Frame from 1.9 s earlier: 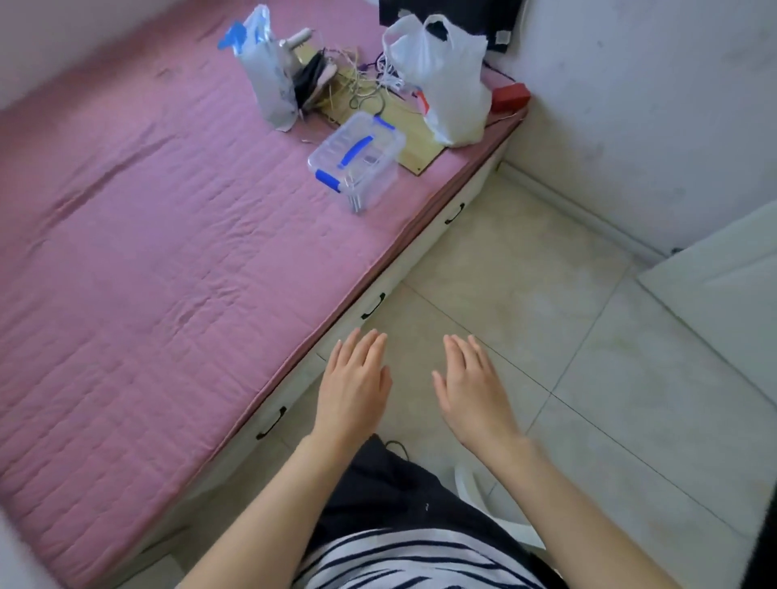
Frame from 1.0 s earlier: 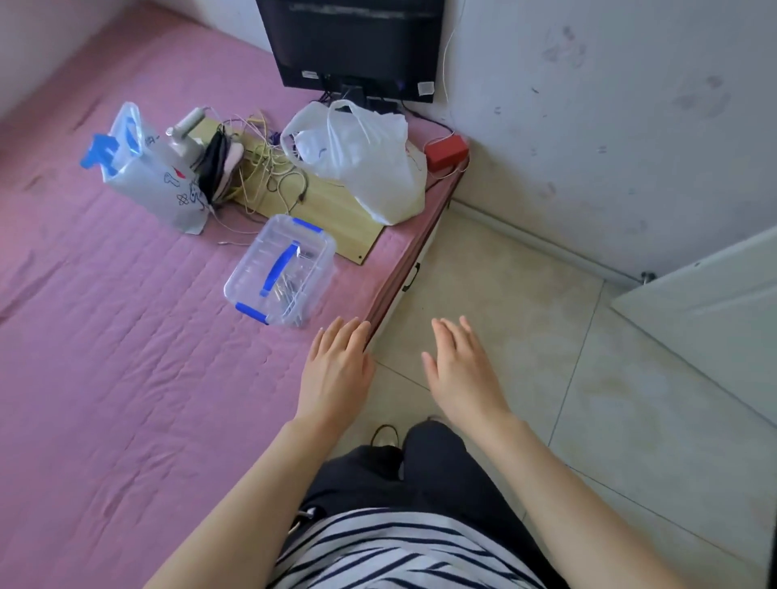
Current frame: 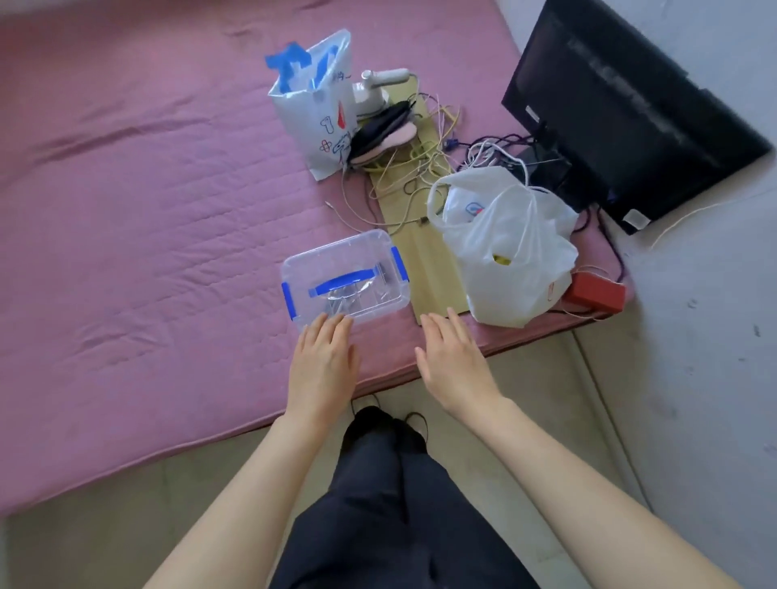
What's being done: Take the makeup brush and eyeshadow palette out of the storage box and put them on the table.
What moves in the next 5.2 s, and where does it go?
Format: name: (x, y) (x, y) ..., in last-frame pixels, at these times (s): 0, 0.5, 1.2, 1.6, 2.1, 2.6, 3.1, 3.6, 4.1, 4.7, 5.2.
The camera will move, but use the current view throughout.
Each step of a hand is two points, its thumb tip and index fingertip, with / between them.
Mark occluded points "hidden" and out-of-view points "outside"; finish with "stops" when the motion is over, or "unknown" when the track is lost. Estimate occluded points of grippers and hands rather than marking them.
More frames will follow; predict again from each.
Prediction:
clear box lid with blue handle: (345, 281) (345, 281) (345, 281) (345, 281) (345, 281) (345, 281) (345, 281) (344, 281) (328, 229) (324, 216) (330, 226)
left hand: (345, 350)/(345, 324) (292, 316)/(288, 297) (288, 293)/(277, 296) (286, 291)/(287, 294) (279, 300)/(292, 311) (284, 307)/(293, 309) (326, 289)/(321, 274) (337, 289)/(333, 277) (319, 234)/(316, 225) (316, 223)/(313, 215) (311, 230)/(315, 225)
right hand: (419, 347)/(428, 315) (378, 293)/(385, 271) (387, 261)/(396, 243) (390, 258)/(394, 244) (396, 258)/(398, 247) (409, 262)/(403, 263) (368, 278)/(360, 258) (357, 285)/(355, 273) (341, 233)/(340, 223) (332, 215)/(333, 208) (348, 224)/(341, 220)

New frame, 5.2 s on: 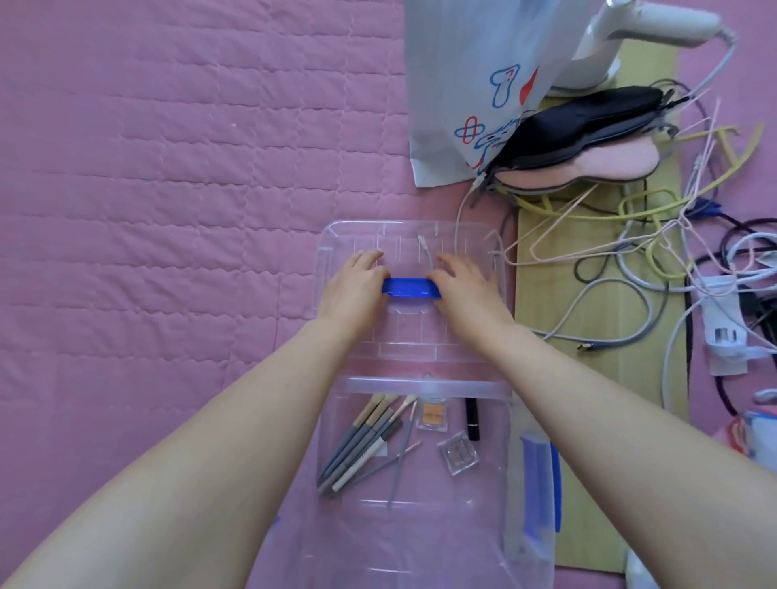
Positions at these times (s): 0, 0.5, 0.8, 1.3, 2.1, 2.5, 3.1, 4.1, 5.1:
white makeup pencil with brown cap: (368, 455) (368, 455) (368, 455) (368, 455) (368, 455) (374, 471) (383, 495) (405, 449) (444, 422)
grey makeup pencil: (354, 452) (354, 452) (354, 452) hidden hidden hidden (389, 437) (460, 445) (463, 412)
bunch of grey-handled makeup brushes: (365, 432) (365, 432) (365, 432) (365, 432) (383, 411) (367, 413) (402, 407) stops
left hand: (372, 284)/(382, 272) (362, 305)/(369, 275) (350, 380)/(362, 349) (361, 486)/(362, 472) (359, 460)/(363, 449) (364, 451)/(364, 444) (355, 482)/(361, 463) (394, 441)/(394, 456) (445, 416)/(426, 402)
right hand: (446, 298)/(434, 280) (464, 315)/(452, 273) (465, 384)/(460, 335) (472, 498)/(459, 458) (444, 444)/(431, 430) (402, 454)/(392, 440) (440, 442)/(422, 421) (476, 494)/(480, 468) (463, 445)/(472, 434)

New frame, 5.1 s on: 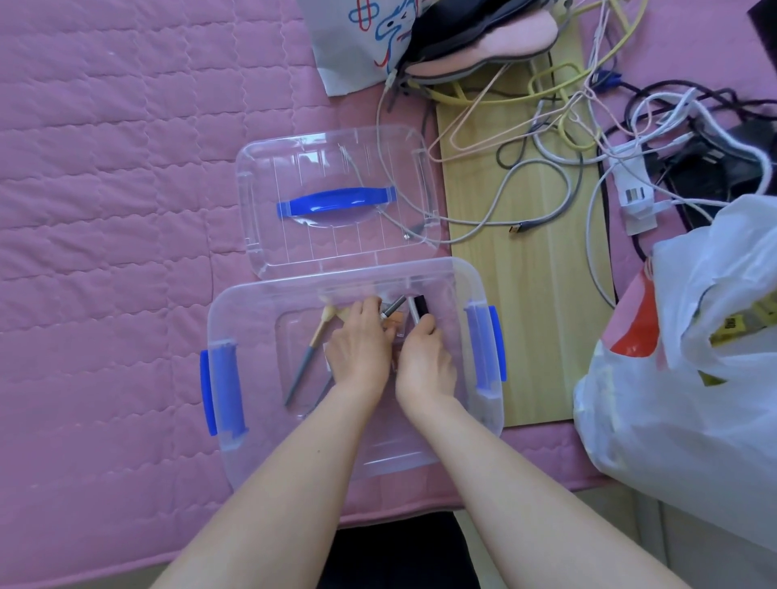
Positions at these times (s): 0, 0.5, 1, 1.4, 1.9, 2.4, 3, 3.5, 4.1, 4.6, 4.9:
orange eyeshadow in clear square case: (393, 323) (372, 328) (350, 334) (339, 349) (311, 412) hidden hidden hidden hidden hidden hidden
black lipstick tube: (421, 308) (421, 308) (410, 328) (400, 346) (410, 389) hidden hidden hidden hidden hidden hidden
white makeup pencil with brown cap: (388, 311) (373, 318) (337, 325) (316, 343) (258, 430) hidden hidden hidden hidden hidden hidden
grey makeup pencil: (413, 311) (409, 314) (400, 314) (400, 326) (426, 375) hidden hidden hidden hidden hidden hidden
left hand: (394, 316)/(376, 309) (375, 328)/(366, 321) (353, 335)/(346, 326) (346, 348)/(338, 354) (318, 397)/(311, 400) unknown
right hand: (416, 339)/(423, 329) (409, 344)/(429, 312) (404, 339)/(418, 329) (381, 338)/(395, 344) (376, 377)/(380, 390) unknown

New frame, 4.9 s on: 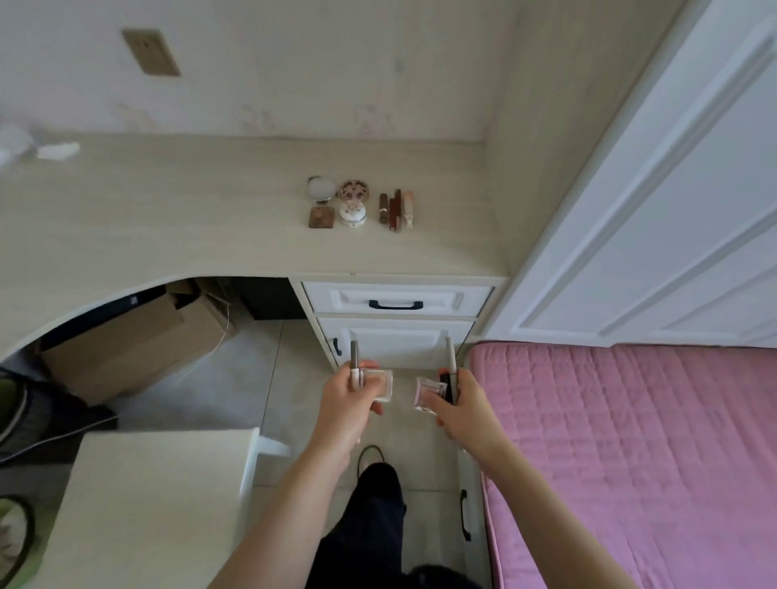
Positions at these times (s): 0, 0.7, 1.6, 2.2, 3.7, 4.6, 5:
orange eyeshadow in clear square case: (376, 385) (405, 230) (434, 204) stops
pink eyeshadow in clear square case: (430, 395) (437, 237) (439, 223) stops
black lipstick tube: (446, 385) (453, 235) (450, 222) (444, 222) (449, 214) stops
white makeup pencil with brown cap: (356, 375) (387, 219) (429, 191) (426, 195) (424, 195) (424, 210) (424, 210)
grey makeup pencil: (453, 373) (462, 234) (453, 220) stops
left hand: (379, 381)/(381, 369) (400, 225)/(404, 225) (436, 201)/(431, 199) (421, 198)/(420, 202) (421, 197)/(418, 198) (415, 203)/(418, 195) (398, 216)/(408, 198)
right hand: (421, 392)/(434, 377) (434, 233)/(447, 234) (438, 223)/(446, 221) (434, 215)/(444, 223) (455, 203)/(457, 208) (451, 205)/(453, 203) (434, 218)/(447, 206)

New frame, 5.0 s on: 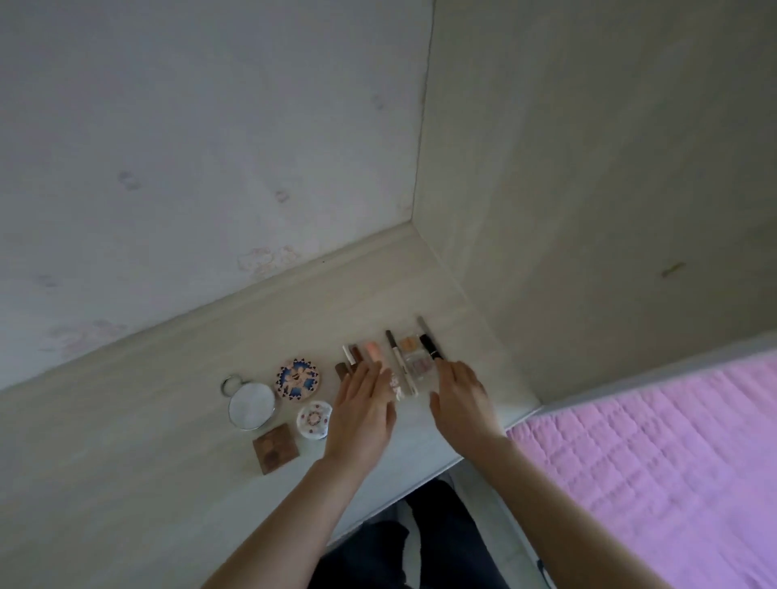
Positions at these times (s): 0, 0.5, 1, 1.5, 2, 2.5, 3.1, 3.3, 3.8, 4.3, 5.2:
left hand: (386, 408)/(385, 373) (472, 500)/(485, 460) outside outside outside unknown
right hand: (436, 394)/(439, 361) (527, 522)/(556, 483) outside outside outside unknown

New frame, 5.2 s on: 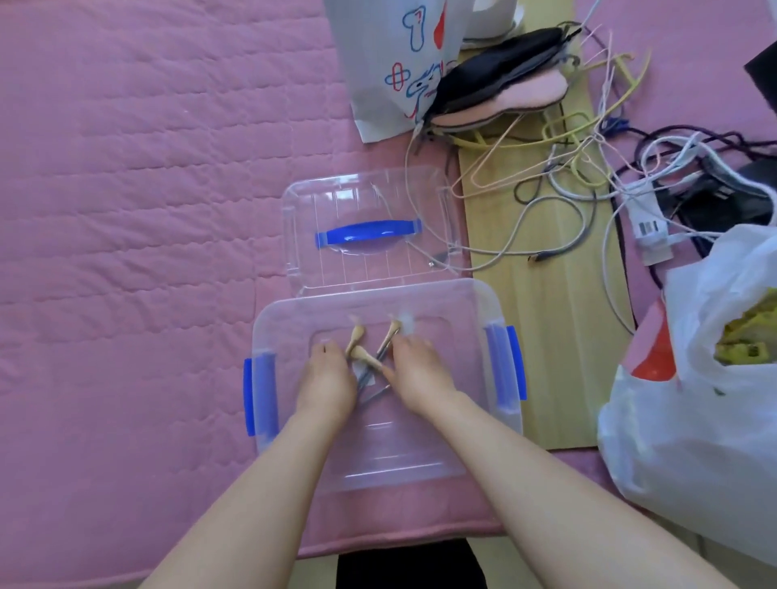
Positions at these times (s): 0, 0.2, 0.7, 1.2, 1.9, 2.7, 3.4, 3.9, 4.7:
bunch of grey-handled makeup brushes: (353, 344) (351, 345) (352, 340) (360, 352) (365, 351) (370, 355) (323, 373) outside hidden
bunch of grey-handled makeup brushes: (384, 368) (381, 367) (410, 355) (398, 368) (405, 343) (402, 340) (425, 371) outside hidden
left hand: (346, 361)/(336, 361) (340, 362)/(335, 359) (347, 358)/(343, 353) (356, 363)/(350, 366) (359, 367)/(346, 361) (374, 365)/(367, 378) (334, 383)/(348, 401) outside unknown
right hand: (383, 363)/(395, 348) (386, 366)/(392, 345) (414, 368)/(421, 368) (405, 377)/(414, 377) (392, 348)/(399, 357) (386, 352)/(393, 359) (413, 371)/(410, 367) outside unknown

